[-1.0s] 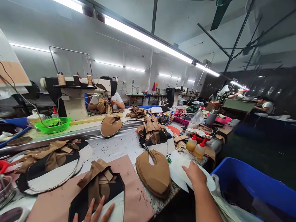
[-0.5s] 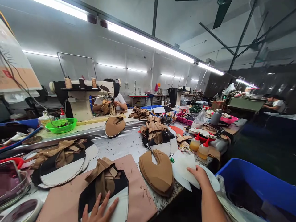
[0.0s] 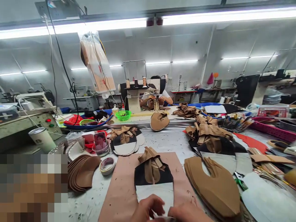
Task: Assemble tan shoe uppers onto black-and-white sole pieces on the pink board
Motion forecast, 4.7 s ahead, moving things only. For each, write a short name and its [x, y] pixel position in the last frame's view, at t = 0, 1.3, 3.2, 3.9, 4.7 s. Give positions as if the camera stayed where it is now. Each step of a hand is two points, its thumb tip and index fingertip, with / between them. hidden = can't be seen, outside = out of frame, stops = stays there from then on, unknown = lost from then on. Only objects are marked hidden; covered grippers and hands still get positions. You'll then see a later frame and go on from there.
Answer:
white toe lining piece: [163, 219] [155, 199] [140, 190] hidden hidden
tan U-shaped shoe upper: [215, 187] [215, 187] [164, 188] [157, 194] [157, 195]
left hand: [165, 220]/[162, 201] [156, 217]/[160, 197] [158, 189]/[158, 180] [145, 193]/[146, 189] [143, 192]/[144, 188]

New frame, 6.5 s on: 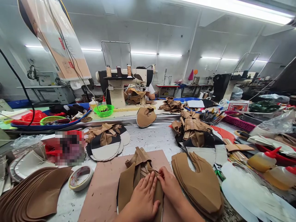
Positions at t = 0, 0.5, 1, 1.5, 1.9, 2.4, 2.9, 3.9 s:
black-and-white shoe piece with tan straps: [142, 169] [141, 170] [143, 173] [143, 177] [144, 177] [144, 175] stops
tan U-shaped shoe upper: [129, 188] [129, 189] [127, 189] [127, 196] [126, 197] [125, 195] stops
left hand: [157, 202]/[158, 178] [157, 202]/[157, 179] [158, 217]/[160, 188] [161, 213]/[163, 194] [159, 218]/[160, 194] [164, 215]/[161, 188] [161, 216]/[162, 189] [166, 215]/[161, 182]
right hand: [160, 176]/[158, 175] [159, 173]/[158, 173] [157, 175]/[151, 168] [158, 179]/[155, 178] [156, 176]/[155, 176] [158, 171]/[153, 170] [157, 170]/[154, 169] [159, 171]/[154, 172]

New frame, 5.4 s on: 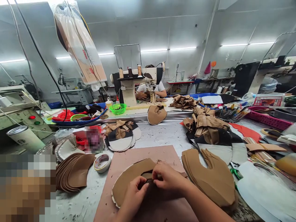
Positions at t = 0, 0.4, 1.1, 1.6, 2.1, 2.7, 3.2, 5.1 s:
black-and-white shoe piece with tan straps: [147, 176] [153, 178] [153, 180] [155, 178] [156, 176] [159, 169] [162, 168] hidden
tan U-shaped shoe upper: [129, 181] [150, 190] [163, 200] [168, 201] [169, 198] [169, 191] [167, 192] [153, 107]
black-and-white shoe piece with tan straps: [120, 135] [120, 135] [120, 135] [120, 135] [120, 135] [120, 135] [120, 135] [144, 144]
left hand: [149, 184]/[149, 188] [143, 197]/[145, 177] [152, 210]/[150, 182] [155, 189]/[150, 171] [157, 188]/[152, 171] [156, 183]/[156, 170] [157, 178]/[157, 168] [127, 157]/[127, 151]
right hand: [158, 181]/[154, 182] [163, 180]/[157, 180] [149, 168]/[148, 169] [149, 166]/[150, 165] [152, 163]/[150, 160] [160, 159]/[157, 157] [159, 156]/[157, 151] [153, 149]/[153, 144]

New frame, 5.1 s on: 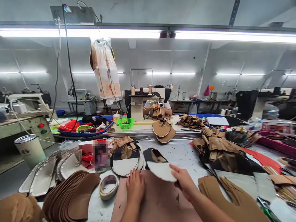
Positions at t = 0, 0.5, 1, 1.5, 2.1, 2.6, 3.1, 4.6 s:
black-and-white shoe piece with tan straps: [158, 163] [165, 189] [167, 170] stops
left hand: [138, 178]/[138, 171] outside/[198, 215] unknown
right hand: [170, 170]/[167, 164] outside/[232, 217] outside outside outside outside outside outside

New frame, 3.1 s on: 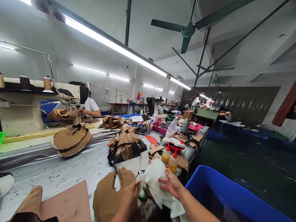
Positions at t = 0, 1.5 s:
white toe lining piece: [154, 176] outside
right hand: [161, 168]/[158, 172] outside

